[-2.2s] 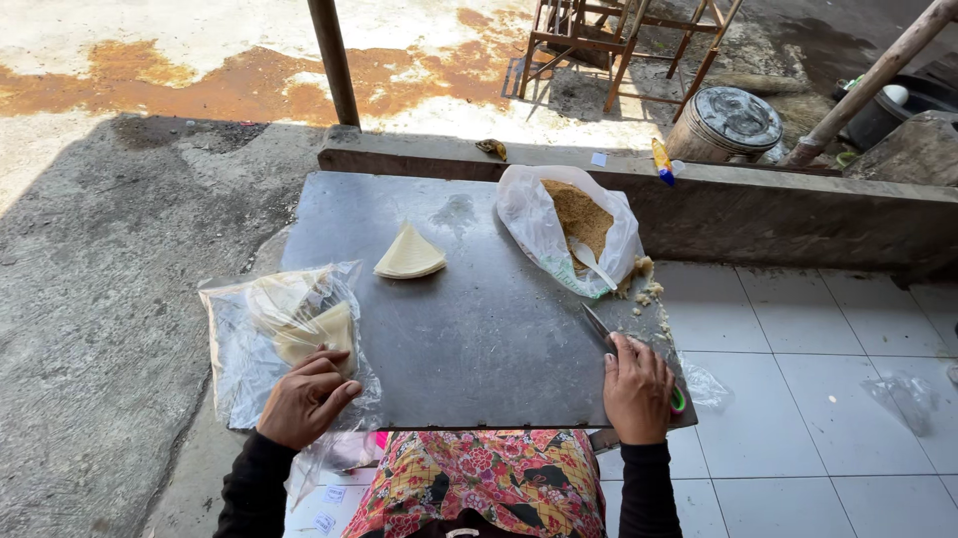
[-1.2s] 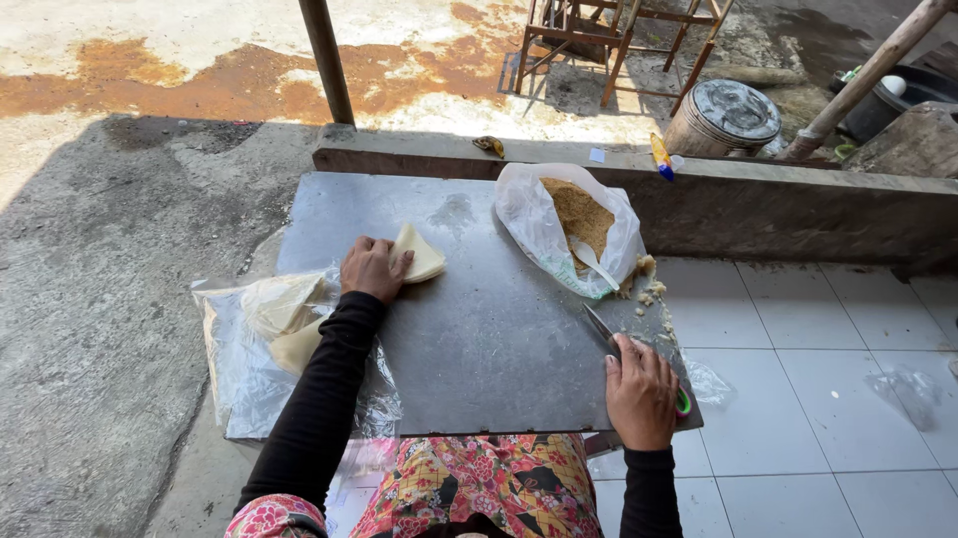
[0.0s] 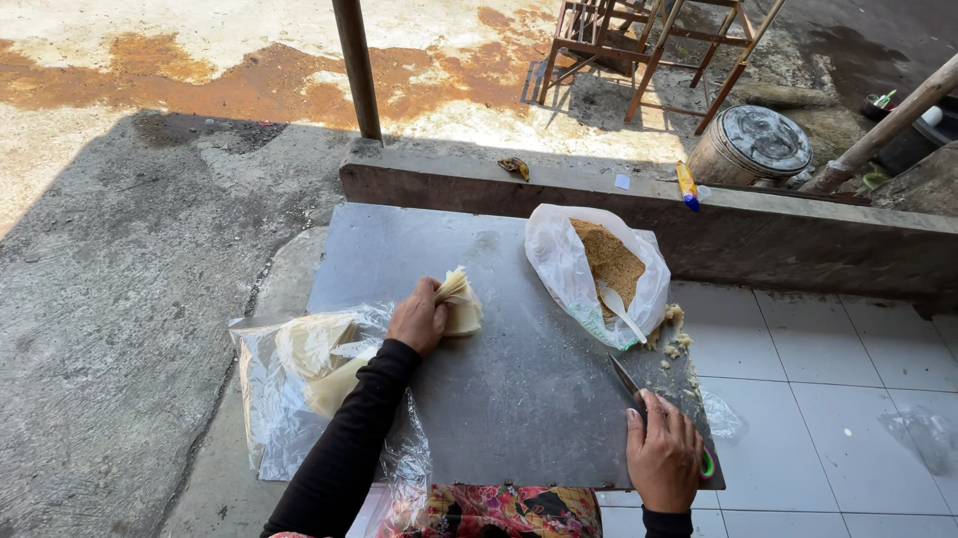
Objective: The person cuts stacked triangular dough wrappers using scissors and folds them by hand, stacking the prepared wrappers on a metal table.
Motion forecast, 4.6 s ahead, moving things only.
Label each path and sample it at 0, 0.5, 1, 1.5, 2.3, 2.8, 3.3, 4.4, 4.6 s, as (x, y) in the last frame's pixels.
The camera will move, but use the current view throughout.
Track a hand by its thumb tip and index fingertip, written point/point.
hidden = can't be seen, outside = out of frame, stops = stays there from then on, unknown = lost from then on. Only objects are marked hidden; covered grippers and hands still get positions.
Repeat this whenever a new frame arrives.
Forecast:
stack of triangular dough wrappers: (458, 303) (459, 298) (486, 319) (481, 320) (489, 324) (501, 309) (481, 299) (474, 307) (469, 312)
left hand: (445, 302)/(436, 289) (443, 295)/(440, 276) (477, 324)/(473, 294) (465, 307)/(465, 295) (477, 317)/(479, 306) (492, 342)/(489, 309) (481, 315)/(476, 293) (467, 307)/(471, 294) (471, 310)/(473, 296)
right hand: (632, 412)/(646, 391) (634, 411)/(650, 387) (498, 362)/(524, 324) (494, 326)/(497, 294) (494, 322)/(503, 293) (508, 311)/(522, 288) (518, 302)/(515, 279) (492, 314)/(495, 309) (506, 307)/(509, 303)

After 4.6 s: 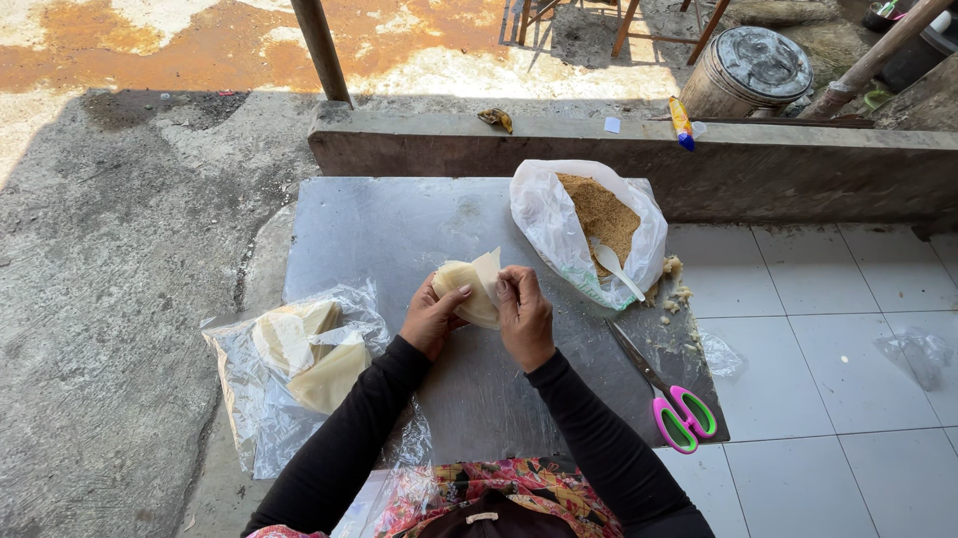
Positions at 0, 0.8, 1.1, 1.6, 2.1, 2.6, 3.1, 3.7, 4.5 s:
stack of triangular dough wrappers: (463, 288) (417, 273) (414, 272) (414, 271) (413, 273) (417, 273) (418, 272) stops
single thin dough wrapper: (488, 275) (515, 276) (511, 276) (514, 281) (503, 191) (471, 225) stops
left hand: (465, 287)/(465, 271) (402, 257)/(406, 251) (392, 255)/(401, 253) (399, 256)/(401, 252) (401, 257)/(400, 253) (404, 258)/(403, 253) (405, 258)/(405, 253) (406, 257)/(406, 253) (394, 251)/(410, 250)
right hand: (500, 281)/(503, 276) (517, 279)/(534, 262) (523, 272)/(524, 261) (526, 272)/(524, 267) (498, 208)/(500, 207) (479, 248)/(473, 237) (479, 247)/(475, 242) (466, 253)/(471, 246) (424, 269)/(428, 248)

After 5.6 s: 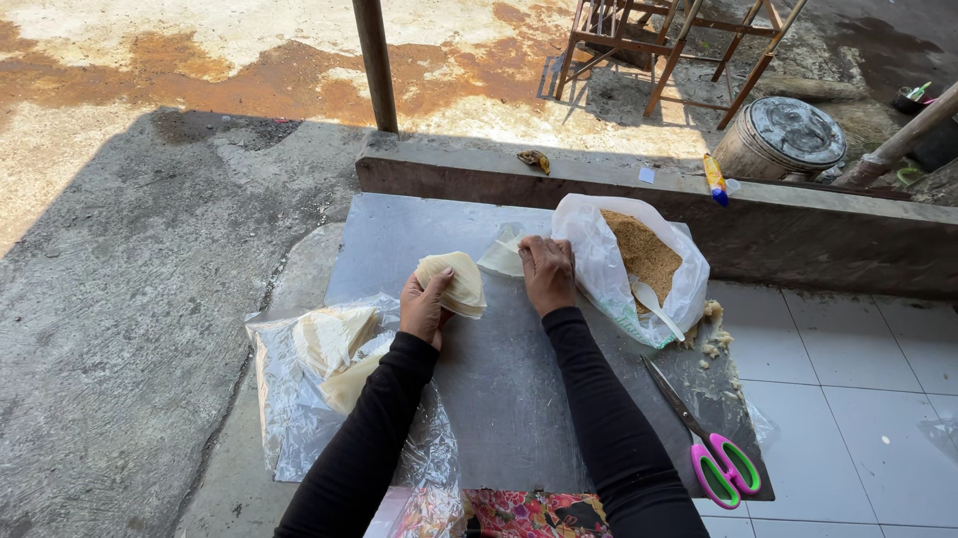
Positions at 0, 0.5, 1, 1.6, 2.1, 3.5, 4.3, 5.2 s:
right hand: (523, 250)/(526, 245) (522, 261)/(522, 254) (515, 264)/(515, 259) (511, 270)/(510, 263) (503, 256)/(505, 249) (467, 278)/(468, 269) (538, 269)/(542, 263) (510, 288)/(511, 280)

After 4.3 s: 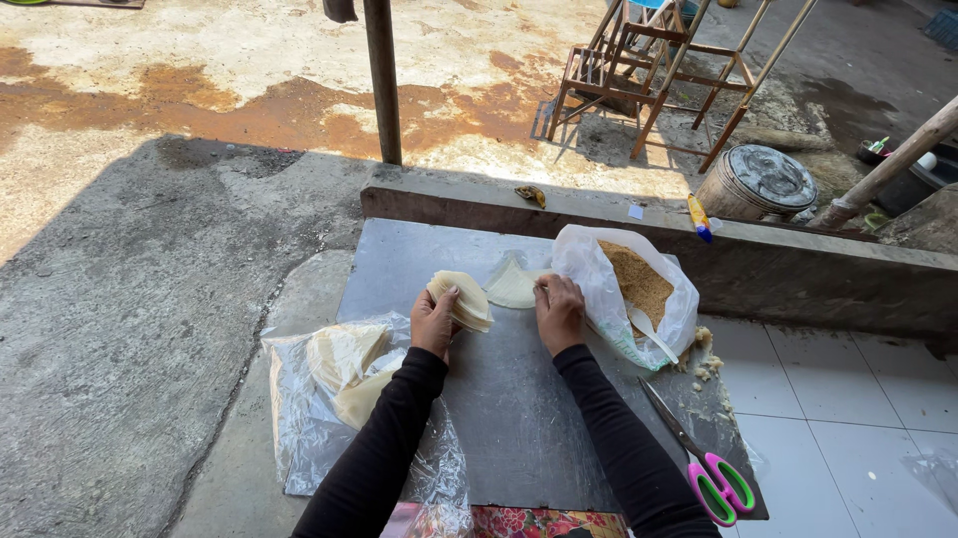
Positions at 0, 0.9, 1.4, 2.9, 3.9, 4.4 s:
single thin dough wrapper: hidden hidden hidden hidden (494, 299) (523, 283)
left hand: (453, 286)/(454, 282) (452, 286)/(453, 281) (452, 286)/(453, 282) (478, 296)/(476, 292) (482, 302)/(482, 294) (472, 297)/(472, 290)
right hand: (539, 287)/(542, 281) (513, 304)/(513, 296) (510, 309)/(510, 300) (490, 308)/(496, 296) (496, 306)/(501, 298) (537, 280)/(537, 273)

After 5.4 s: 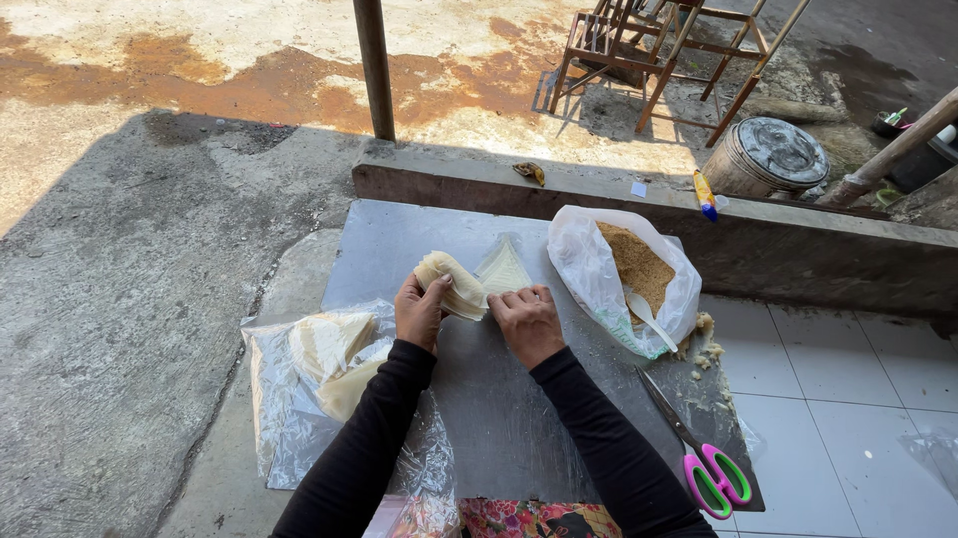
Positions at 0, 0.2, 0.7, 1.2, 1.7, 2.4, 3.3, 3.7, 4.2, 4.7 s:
stack of triangular dough wrappers: (454, 284) (451, 284) (451, 284) (452, 284) (470, 290) (475, 299) (460, 285) (447, 282) stops
single thin dough wrapper: hidden hidden hidden hidden hidden (493, 294) (543, 259) (501, 298) (505, 292) (506, 289)
left hand: (443, 276)/(443, 266) (442, 275)/(441, 266) (441, 277)/(440, 266) (443, 276)/(443, 266) (462, 284)/(466, 272) (472, 293)/(475, 285) (452, 277)/(454, 271) (436, 273)/(437, 265) stops
right hand: (500, 306)/(494, 294) (499, 308)/(493, 297) (501, 311)/(495, 300) (484, 324)/(494, 305) (494, 292)/(499, 279) (498, 293)/(498, 283) (555, 260)/(555, 258) (510, 301)/(510, 292) (509, 325)/(501, 313) (505, 321)/(497, 310)

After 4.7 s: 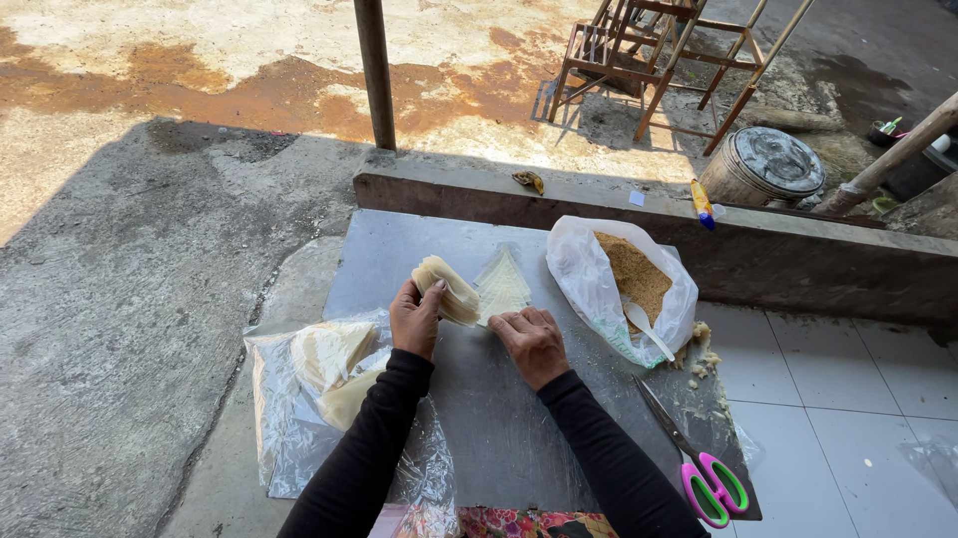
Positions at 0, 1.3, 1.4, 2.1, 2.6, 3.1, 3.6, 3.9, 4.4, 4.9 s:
stack of triangular dough wrappers: (448, 290) (487, 313) (487, 315) (478, 315) (484, 319) (482, 322) (468, 310) (486, 323) (482, 321) (481, 332)
single thin dough wrapper: (503, 297) (503, 272) stops
single thin dough wrapper: hidden (510, 308) (510, 308) (513, 308) (518, 305) (518, 305) (542, 289) (519, 304) (497, 325) (525, 298)
left hand: (438, 283)/(439, 276) (490, 309)/(487, 296) (491, 311)/(488, 297) (475, 305)/(481, 288) (473, 304)/(483, 287) (470, 301)/(483, 285) (453, 295)/(459, 282) (477, 302)/(486, 291) (472, 295)/(490, 293) (474, 294)/(485, 294)
right hand: (502, 329)/(494, 318) (500, 314)/(511, 293) (510, 306)/(512, 298) (515, 304)/(510, 300) (507, 314)/(518, 291) (511, 310)/(516, 294) (539, 294)/(549, 281) (509, 309)/(521, 292) (487, 343)/(483, 326) (541, 296)/(533, 281)

